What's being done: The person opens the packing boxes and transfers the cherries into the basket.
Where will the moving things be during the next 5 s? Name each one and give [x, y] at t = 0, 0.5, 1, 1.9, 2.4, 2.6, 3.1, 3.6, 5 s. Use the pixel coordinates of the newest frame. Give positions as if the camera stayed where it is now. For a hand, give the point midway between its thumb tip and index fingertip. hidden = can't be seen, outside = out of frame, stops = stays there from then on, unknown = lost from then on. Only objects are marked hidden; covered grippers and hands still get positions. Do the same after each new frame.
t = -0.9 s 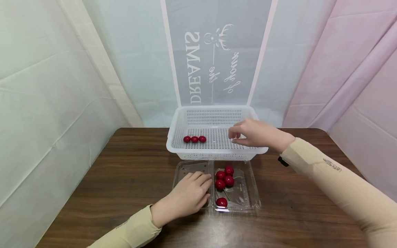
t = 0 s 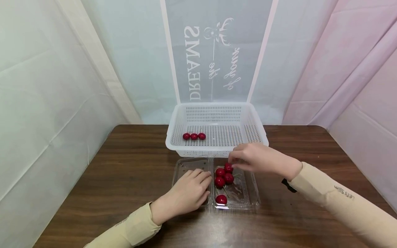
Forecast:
red cherry: [221, 200] [221, 200] [221, 200] [220, 198] [223, 198] [223, 198] [223, 197] [224, 196] [231, 181]
right hand: [236, 167] [230, 185] [227, 196] [226, 202] [226, 201] [227, 202] [227, 202] [226, 202] [232, 184]

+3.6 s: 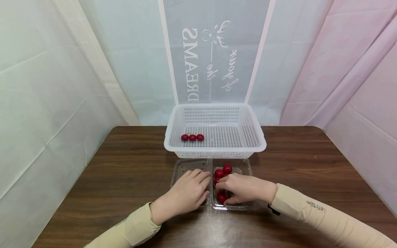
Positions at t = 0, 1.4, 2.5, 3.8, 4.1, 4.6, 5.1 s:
red cherry: [222, 197] [229, 182] [227, 157] [223, 141] [222, 138] [218, 135] [216, 132]
right hand: [225, 202] [230, 185] [228, 161] [225, 144] [223, 142] [219, 139] [217, 136]

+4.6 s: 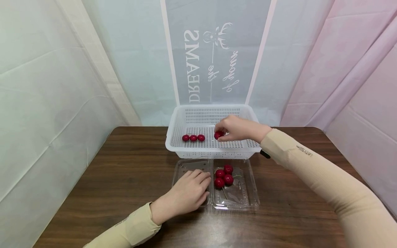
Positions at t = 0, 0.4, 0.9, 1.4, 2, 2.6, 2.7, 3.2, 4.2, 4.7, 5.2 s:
red cherry: [219, 135] [217, 132] [214, 131] [211, 128] [209, 127] [206, 128] [206, 128] [207, 130] [208, 136] stops
right hand: [220, 139] [218, 136] [216, 135] [214, 131] [212, 130] [210, 130] [210, 131] [211, 133] [212, 138] stops

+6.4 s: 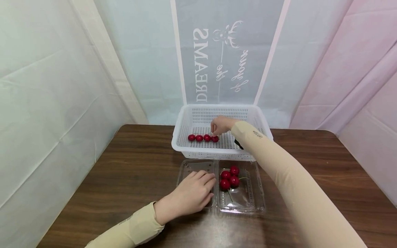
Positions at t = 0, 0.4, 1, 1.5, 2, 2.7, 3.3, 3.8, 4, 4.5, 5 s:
right hand: [217, 136] [219, 131] [224, 130] [230, 134] [234, 140] [240, 153] [241, 166] [241, 174] [240, 178] [239, 182] [239, 184]

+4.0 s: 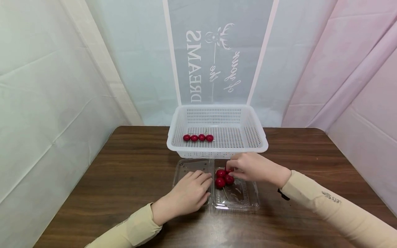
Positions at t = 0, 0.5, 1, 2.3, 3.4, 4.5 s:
red cherry: [229, 179] [229, 179] [230, 178] [230, 179] [231, 178] [238, 167]
right hand: [233, 175] [233, 179] [232, 181] [231, 183] [232, 182] [237, 172]

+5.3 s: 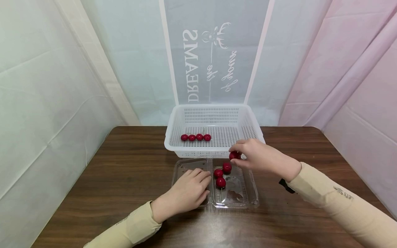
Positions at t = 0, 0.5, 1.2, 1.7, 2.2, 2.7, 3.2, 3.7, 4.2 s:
red cherry: [235, 156] [233, 147] [229, 137] [226, 133] [222, 130] [217, 129] [214, 127] stops
right hand: [235, 159] [232, 150] [229, 140] [227, 137] [223, 134] [219, 132] [216, 131] [215, 128] [215, 128]

